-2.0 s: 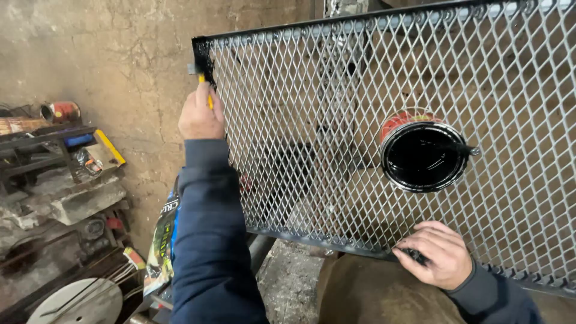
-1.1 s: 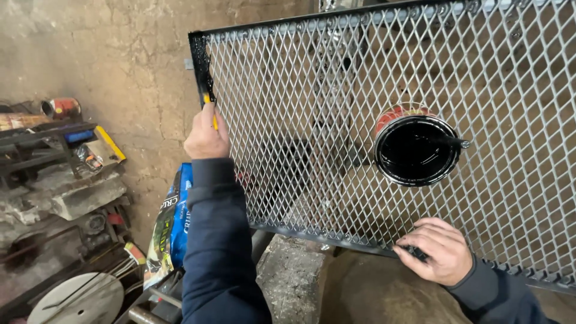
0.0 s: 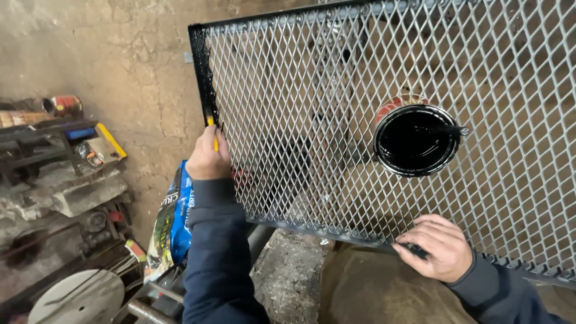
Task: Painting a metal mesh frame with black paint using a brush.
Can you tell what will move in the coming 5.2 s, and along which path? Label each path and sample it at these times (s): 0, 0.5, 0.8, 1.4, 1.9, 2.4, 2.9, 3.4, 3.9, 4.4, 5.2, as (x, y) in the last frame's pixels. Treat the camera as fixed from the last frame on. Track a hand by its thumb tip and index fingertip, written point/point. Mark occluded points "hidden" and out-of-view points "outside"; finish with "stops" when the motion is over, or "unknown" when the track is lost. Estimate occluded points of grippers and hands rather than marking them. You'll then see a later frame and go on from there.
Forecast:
yellow-handled paintbrush: (211, 121) (188, 73) (198, 63) (203, 67) (193, 68) (187, 71) (193, 83) (189, 91) (195, 109) (179, 66) (184, 82)
left hand: (218, 131)/(212, 124) (188, 80)/(183, 73) (205, 73)/(196, 65) (214, 77)/(204, 70) (198, 68)/(189, 61) (190, 64)/(185, 66) (199, 82)/(191, 82) (193, 83)/(186, 82) (199, 102)/(196, 103) (179, 66)/(173, 66) (166, 77)/(178, 82)
right hand: (398, 243)/(402, 238) (396, 247)/(402, 243) (391, 243)/(395, 239) (380, 240)/(381, 236) (380, 242)/(380, 237) (377, 243)/(379, 239) (378, 242)/(379, 237) (379, 242)/(379, 238) (380, 241)/(381, 236) (384, 241)/(386, 236) unknown

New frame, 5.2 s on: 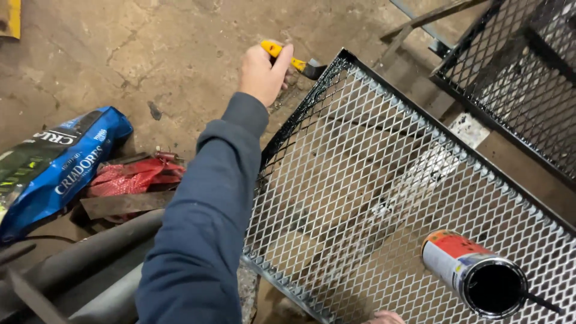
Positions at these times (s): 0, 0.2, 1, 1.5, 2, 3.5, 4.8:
yellow-handled paintbrush: (293, 61) (296, 61) (241, 87) (193, 164) (211, 188) (222, 180) (277, 159)
left hand: (287, 42)/(286, 54) (293, 44)/(288, 56) (239, 69)/(235, 83) (187, 155)/(189, 162) (207, 184)/(209, 183) (220, 181)/(222, 172) (283, 164)/(276, 156)

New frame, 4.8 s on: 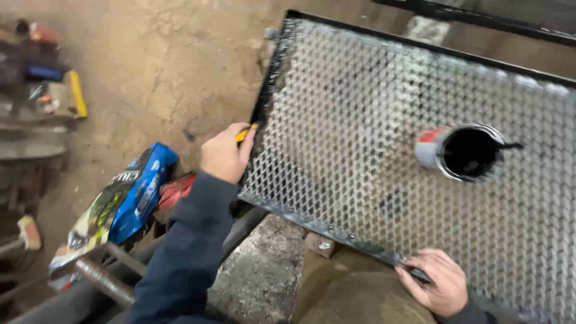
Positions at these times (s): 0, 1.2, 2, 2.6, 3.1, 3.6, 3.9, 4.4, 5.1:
yellow-handled paintbrush: (249, 131) (457, 128) (392, 136) (288, 55) (292, 22) (305, 15) (311, 11) (314, 8) (305, 2)
left hand: (255, 133)/(249, 130) (465, 130)/(460, 120) (379, 142)/(377, 131) (276, 65)/(276, 58) (290, 20)/(286, 17) (307, 12)/(303, 11) (314, 9)/(309, 8) (319, 1)/(313, 0) outside
right hand: (401, 264)/(410, 260) (454, 272)/(464, 269) (449, 272)/(459, 268) (418, 263)/(426, 259) (414, 259)/(421, 257) (407, 257)/(414, 254) (403, 254)/(410, 249) stops

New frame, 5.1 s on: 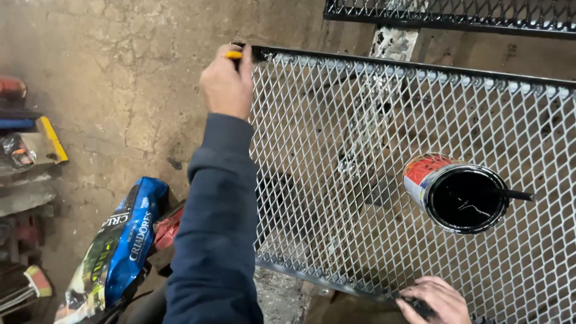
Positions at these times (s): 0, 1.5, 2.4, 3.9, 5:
yellow-handled paintbrush: (243, 55) (242, 80) (262, 78) (253, 51) (252, 77)
left hand: (247, 47)/(239, 49) (242, 85)/(234, 76) (264, 82)/(256, 73) (257, 44)/(251, 48) (249, 80)/(246, 75)

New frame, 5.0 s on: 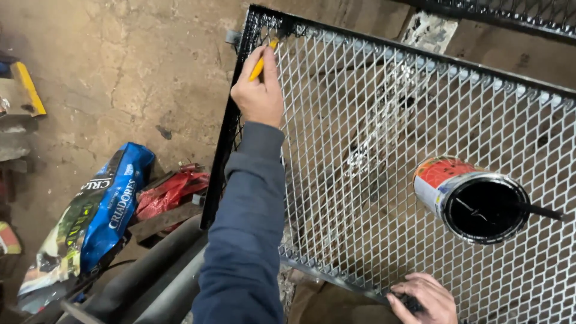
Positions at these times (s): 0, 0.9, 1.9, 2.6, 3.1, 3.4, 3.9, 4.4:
yellow-handled paintbrush: (269, 50) (277, 51) (286, 70) (488, 198) (481, 188) (477, 188) (399, 185) (281, 70)
open can of black paint with stir stick: (472, 200) (472, 200) (472, 200) (472, 200) (472, 200) (472, 200) (478, 196) (511, 202)
left hand: (265, 53)/(262, 47) (277, 50)/(274, 42) (282, 82)/(279, 70) (471, 219)/(491, 195) (473, 204)/(484, 182) (465, 205)/(475, 182) (363, 180)/(375, 178) (276, 73)/(272, 65)
right hand: (390, 293)/(397, 287) (389, 291)/(396, 286) (390, 290)/(398, 285) (423, 291)/(430, 289) (436, 289)/(443, 286) (432, 284)/(439, 279) (429, 221)/(516, 188) (453, 224)/(544, 200)

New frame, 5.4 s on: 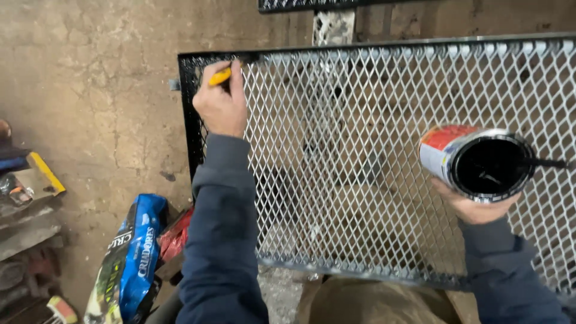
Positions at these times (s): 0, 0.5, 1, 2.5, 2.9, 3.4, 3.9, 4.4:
yellow-handled paintbrush: (229, 71) (227, 81) (217, 87) (203, 92) (213, 86) (194, 79) (242, 88) (230, 87)
open can of black paint with stir stick: (477, 163) (473, 163) (471, 162) (470, 165) (470, 165) (467, 162) (465, 163) (460, 164)
left hand: (232, 66)/(223, 67) (232, 73)/(225, 76) (213, 87)/(211, 79) (214, 93)/(201, 83) (212, 90)/(205, 80) (203, 76)/(196, 69) (244, 92)/(232, 79) (234, 92)/(226, 81)
right hand: (434, 185)/(481, 144) (429, 182)/(476, 143) (428, 181)/(474, 142) (427, 183)/(474, 144) (427, 182)/(473, 143) (425, 179)/(471, 142) (425, 181)/(470, 143) (422, 181)/(466, 144)

